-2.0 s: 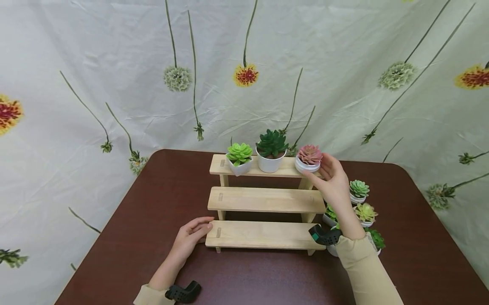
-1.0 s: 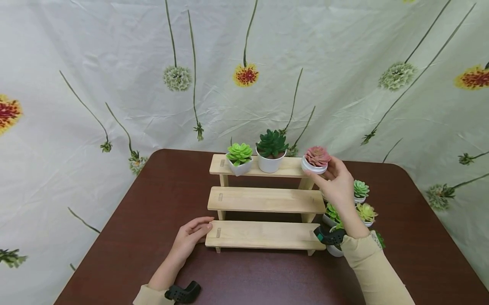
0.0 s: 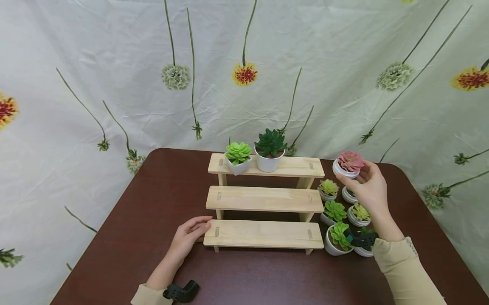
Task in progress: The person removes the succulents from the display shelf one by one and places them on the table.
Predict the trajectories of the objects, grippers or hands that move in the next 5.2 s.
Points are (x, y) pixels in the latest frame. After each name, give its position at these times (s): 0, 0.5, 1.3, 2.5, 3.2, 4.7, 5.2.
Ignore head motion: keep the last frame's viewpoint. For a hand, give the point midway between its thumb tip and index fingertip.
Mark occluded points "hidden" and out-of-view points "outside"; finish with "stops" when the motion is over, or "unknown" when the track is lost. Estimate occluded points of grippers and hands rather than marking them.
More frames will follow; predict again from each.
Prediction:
pink succulent in round white pot: (348, 165) (366, 167) (385, 173) (383, 191) (379, 195) stops
right hand: (338, 167) (357, 168) (375, 173) (375, 193) (369, 197) (364, 164) (342, 155)

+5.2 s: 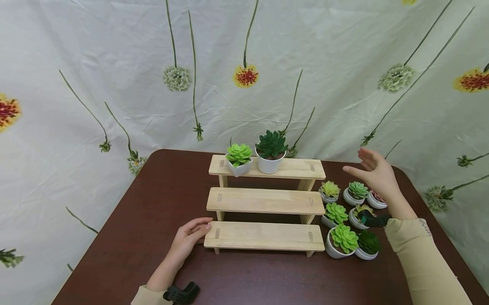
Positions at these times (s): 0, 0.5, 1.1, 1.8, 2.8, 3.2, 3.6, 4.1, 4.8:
dark green succulent in tall white pot: (270, 152) (270, 152) (270, 152) (271, 152) (280, 154) (298, 155) (311, 161) (337, 169) (369, 181)
right hand: (343, 156) (311, 154) (285, 154) (268, 152) (273, 152) (290, 154) (302, 161) (327, 169) (359, 180)

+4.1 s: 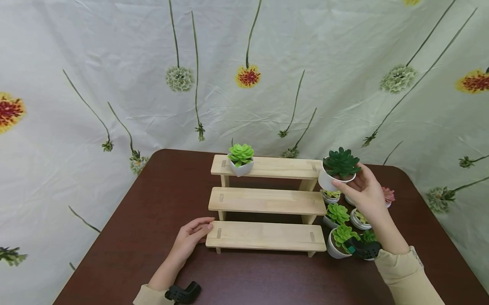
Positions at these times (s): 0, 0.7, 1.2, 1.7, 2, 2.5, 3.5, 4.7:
dark green succulent in tall white pot: (338, 169) (371, 182) (388, 194) (397, 205) (398, 210) (402, 215) (397, 221) (396, 221)
right hand: (329, 169) (361, 181) (379, 193) (389, 206) (391, 211) (394, 214) (387, 220) (408, 199)

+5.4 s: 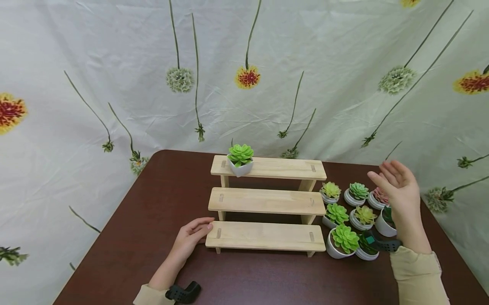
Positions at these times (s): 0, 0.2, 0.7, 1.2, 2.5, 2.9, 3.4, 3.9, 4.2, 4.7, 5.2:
bright green succulent in angular white pot: (241, 159) (241, 159) (241, 159) (241, 159) (240, 159) (244, 158) (263, 153) (294, 150) (314, 153) (341, 165) (373, 178)
right hand: (373, 167) (357, 160) (316, 151) (282, 151) (232, 158) (233, 158) (253, 152) (283, 149) (302, 151) (329, 163) (360, 176)

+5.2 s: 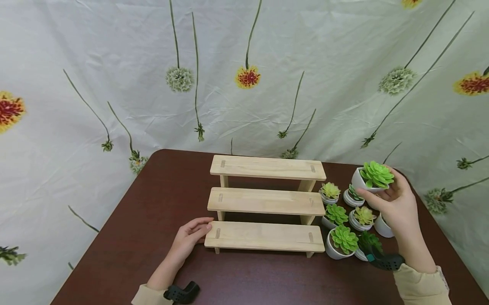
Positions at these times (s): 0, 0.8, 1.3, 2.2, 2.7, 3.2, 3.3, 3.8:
bright green succulent in angular white pot: (373, 179) (424, 207) (449, 231) (427, 253) (424, 254) stops
right hand: (359, 177) (406, 202) (432, 228) (412, 247) (411, 247) (415, 246) (415, 246) unknown

